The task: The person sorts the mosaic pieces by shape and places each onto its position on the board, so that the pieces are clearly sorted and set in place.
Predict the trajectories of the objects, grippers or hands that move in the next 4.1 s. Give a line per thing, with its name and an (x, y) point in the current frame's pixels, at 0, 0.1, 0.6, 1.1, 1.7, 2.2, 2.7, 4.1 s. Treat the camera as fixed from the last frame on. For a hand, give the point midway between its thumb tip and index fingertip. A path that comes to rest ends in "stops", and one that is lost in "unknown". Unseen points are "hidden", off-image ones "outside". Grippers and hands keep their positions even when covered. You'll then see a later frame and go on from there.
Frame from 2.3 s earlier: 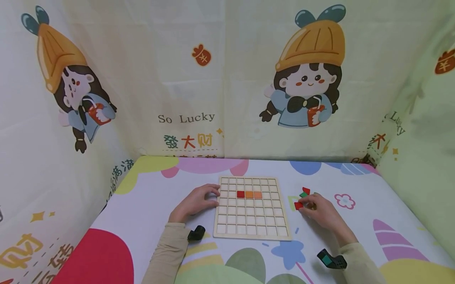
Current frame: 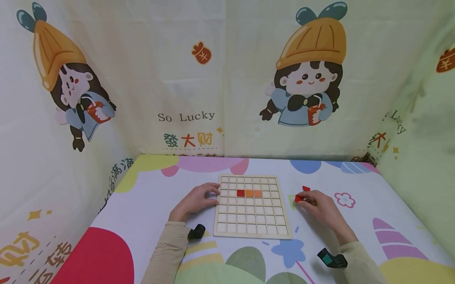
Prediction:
red square tile: (299, 199) (299, 198) (297, 198) (296, 194) (289, 189) (282, 187) (275, 188) (266, 193)
right hand: (300, 202) (300, 201) (299, 201) (298, 197) (291, 192) (283, 189) (277, 191) (267, 194)

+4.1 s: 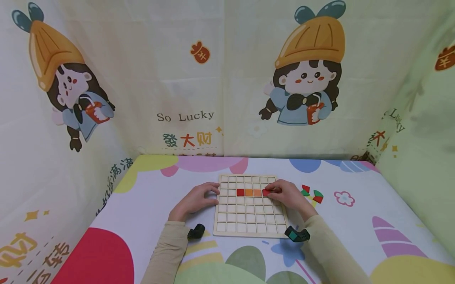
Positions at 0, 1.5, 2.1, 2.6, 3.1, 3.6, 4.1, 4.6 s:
right hand: (267, 193) (267, 194) (271, 193) (298, 197) (318, 203) (317, 199) (314, 194) (317, 191)

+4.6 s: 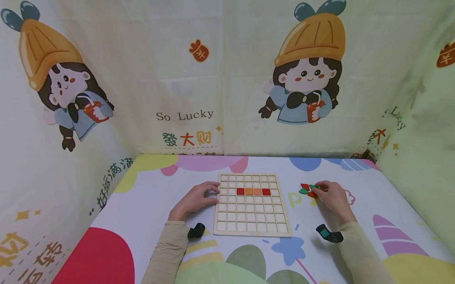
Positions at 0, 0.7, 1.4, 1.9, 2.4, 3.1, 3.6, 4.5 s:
green quarter-circle tile: (312, 187) (313, 187) (321, 189) (320, 193) (319, 192) (319, 193) (319, 191) (293, 185)
right hand: (317, 190) (317, 189) (323, 193) (321, 196) (321, 196) (321, 196) (321, 195) (294, 188)

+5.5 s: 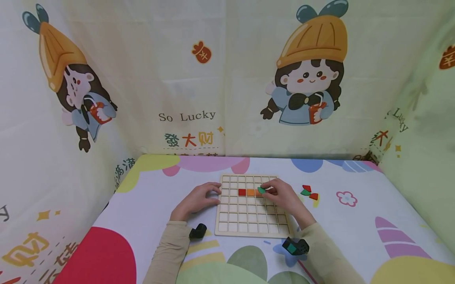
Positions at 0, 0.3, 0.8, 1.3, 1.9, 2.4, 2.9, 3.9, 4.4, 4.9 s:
green quarter-circle tile: (262, 190) (255, 191) (248, 192) (246, 195) (243, 199) stops
right hand: (262, 193) (255, 193) (248, 194) (245, 198) (243, 202) (243, 203) (242, 202) (243, 202) (243, 203) (256, 195)

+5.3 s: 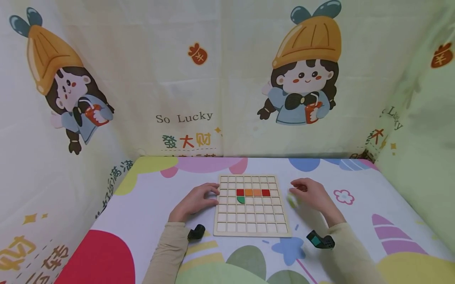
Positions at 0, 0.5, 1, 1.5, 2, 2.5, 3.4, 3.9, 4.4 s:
green quarter-circle tile: (302, 191) (302, 191) (302, 191) (302, 191) (301, 191) (301, 191) (293, 195) (291, 194) (289, 194)
right hand: (292, 188) (313, 190) (310, 191) (308, 192) (307, 194) (303, 194) (293, 197) stops

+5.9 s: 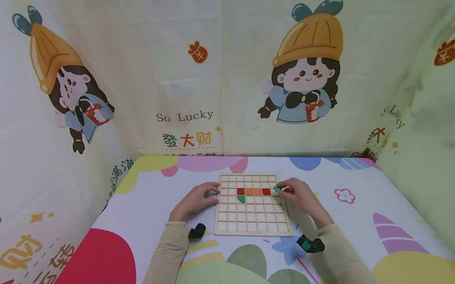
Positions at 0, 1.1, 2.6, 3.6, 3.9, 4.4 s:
green quarter-circle tile: (278, 189) (258, 187) (250, 198) stops
right hand: (279, 191) (258, 190) (249, 200) stops

